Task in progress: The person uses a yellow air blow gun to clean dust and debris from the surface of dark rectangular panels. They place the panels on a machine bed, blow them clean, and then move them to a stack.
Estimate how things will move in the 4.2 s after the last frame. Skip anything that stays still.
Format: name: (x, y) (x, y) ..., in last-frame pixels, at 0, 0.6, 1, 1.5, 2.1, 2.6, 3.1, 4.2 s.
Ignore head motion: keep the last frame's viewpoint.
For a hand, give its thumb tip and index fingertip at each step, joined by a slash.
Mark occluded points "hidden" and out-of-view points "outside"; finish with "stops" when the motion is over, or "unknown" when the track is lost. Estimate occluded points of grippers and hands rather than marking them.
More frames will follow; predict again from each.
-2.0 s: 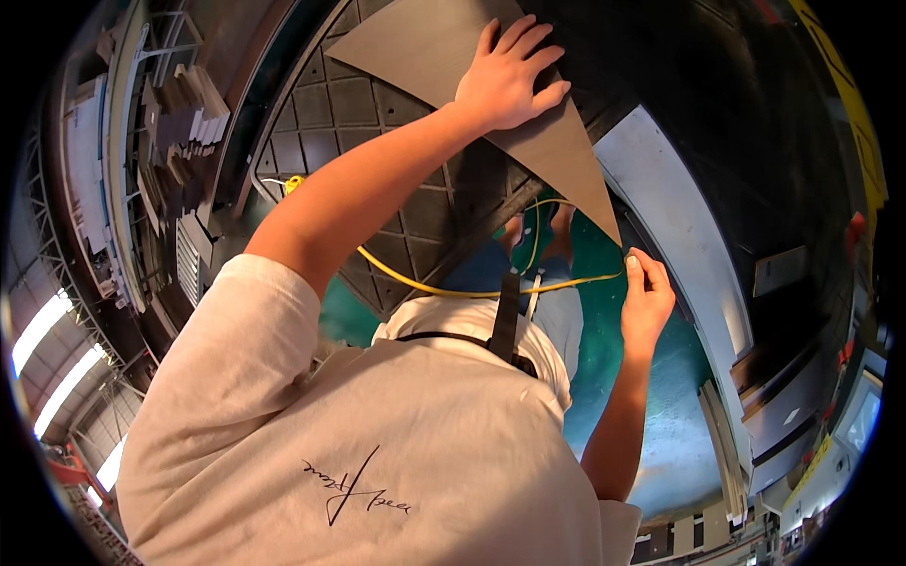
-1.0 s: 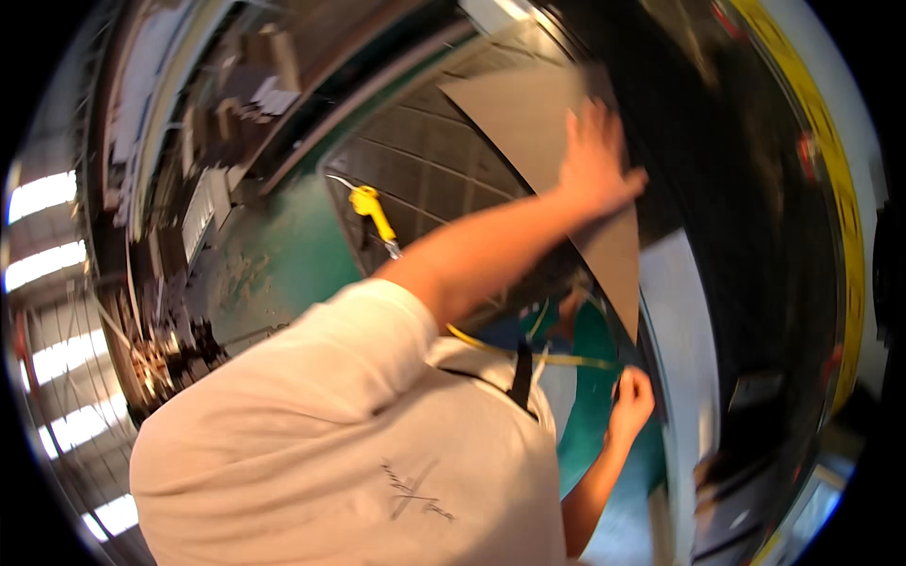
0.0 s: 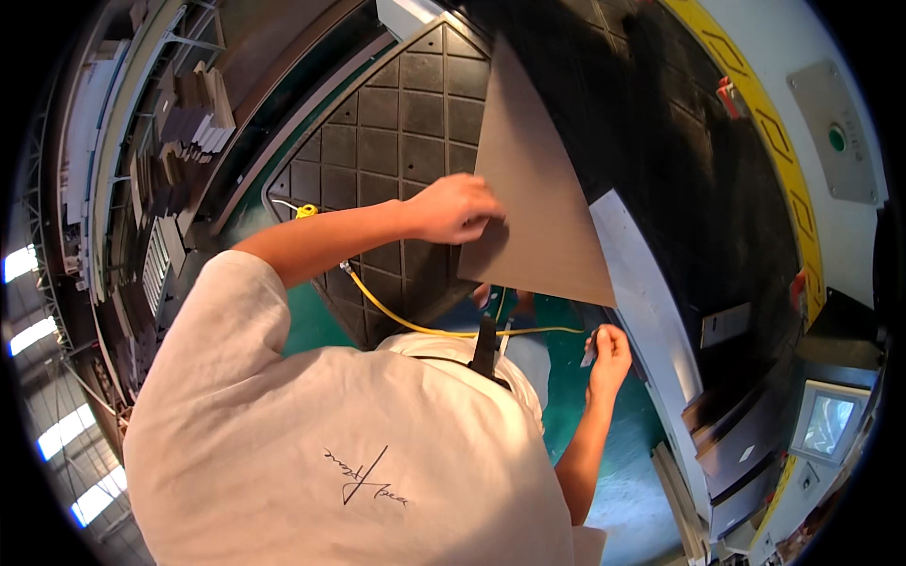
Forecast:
triangular brown panel: (532, 205) (536, 212) (537, 215) (536, 206) (462, 178) (497, 157) (525, 187) (524, 180)
small metal blade: (589, 352) (607, 320) (613, 320) (609, 328) (529, 332) (592, 354) (570, 324) hidden
left hand: (482, 228)/(503, 216) (525, 199)/(526, 169) (525, 195)/(525, 167) (526, 198)/(526, 169) (437, 200)/(438, 200) (503, 235)/(508, 239) (526, 177)/(522, 143) (497, 204)/(504, 178)
right hand: (602, 330)/(599, 328) (608, 316)/(609, 313) (610, 319)/(611, 317) (615, 303)/(609, 301) (537, 306)/(522, 303) (599, 334)/(593, 330) (573, 318)/(573, 313) (847, 277)/(853, 287)

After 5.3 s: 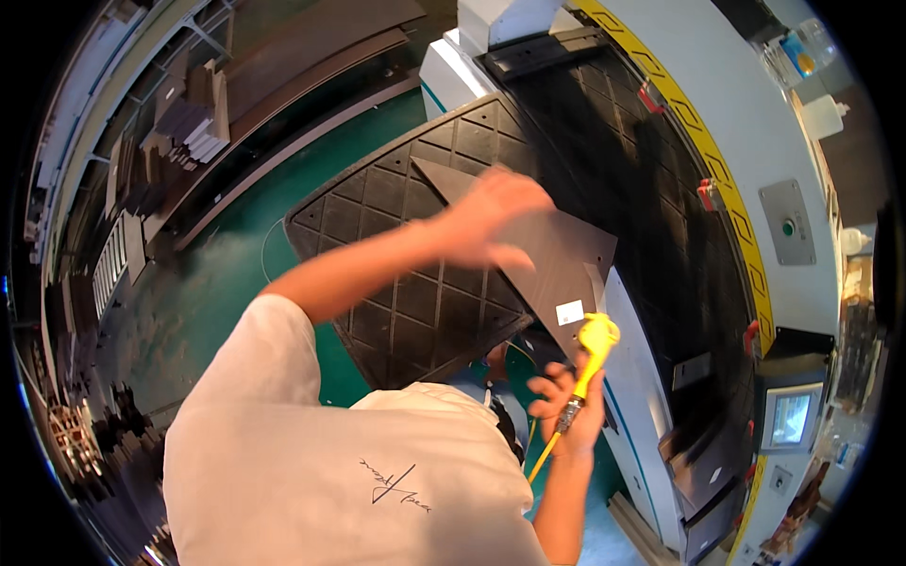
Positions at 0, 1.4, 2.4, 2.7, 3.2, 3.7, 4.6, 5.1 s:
triangular brown panel: (549, 248) (643, 161) (610, 101) (609, 99) (607, 98) (614, 113) stops
yellow air blow gun: (595, 345) (622, 357) (762, 302) (773, 284) (582, 370) (588, 445) (573, 454) (619, 441)
left hand: (526, 268)/(548, 204) (554, 192)/(548, 165) (543, 125)/(538, 105) (542, 124)/(537, 103) (538, 123)/(530, 100) (540, 146)/(533, 119) (548, 225)/(539, 195) (564, 230)/(552, 198)
right hand: (604, 370)/(576, 349) (614, 387)/(608, 362) (714, 337)/(740, 316) (726, 314)/(751, 295) (576, 383)/(576, 371) (575, 466)/(571, 465) (562, 481)/(562, 466) (617, 459)/(619, 428)

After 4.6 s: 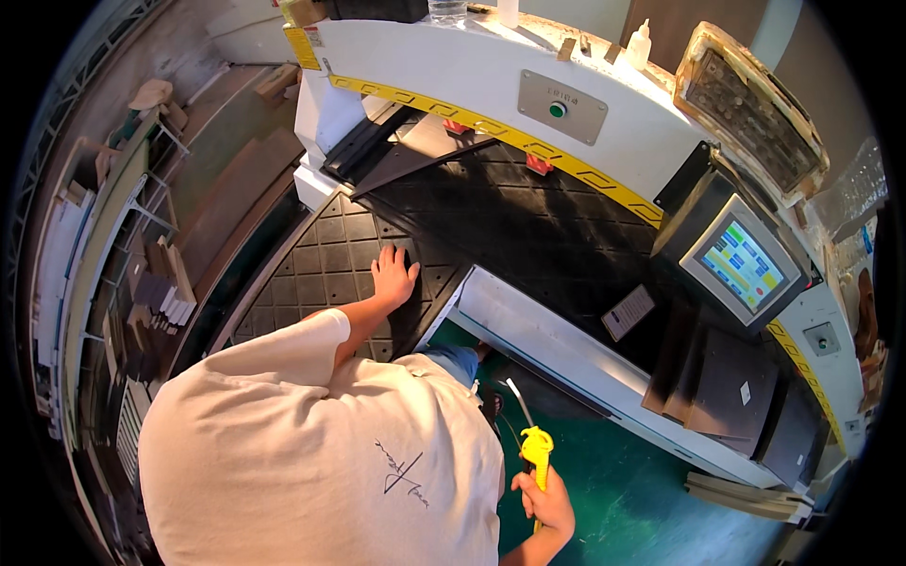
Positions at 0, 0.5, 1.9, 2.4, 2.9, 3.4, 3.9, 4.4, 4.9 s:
yellow air blow gun: (538, 451) (571, 414) (536, 434) (571, 424) (533, 439) (577, 438) (582, 436) (545, 457) (581, 444)
right hand: (518, 478)/(518, 464) (570, 433)/(557, 402) (550, 445)/(518, 447) (581, 438)/(548, 434) (555, 444)/(522, 450) (588, 451)/(557, 450) (592, 449)/(560, 445) (563, 463)/(527, 468) (591, 456)/(553, 451)

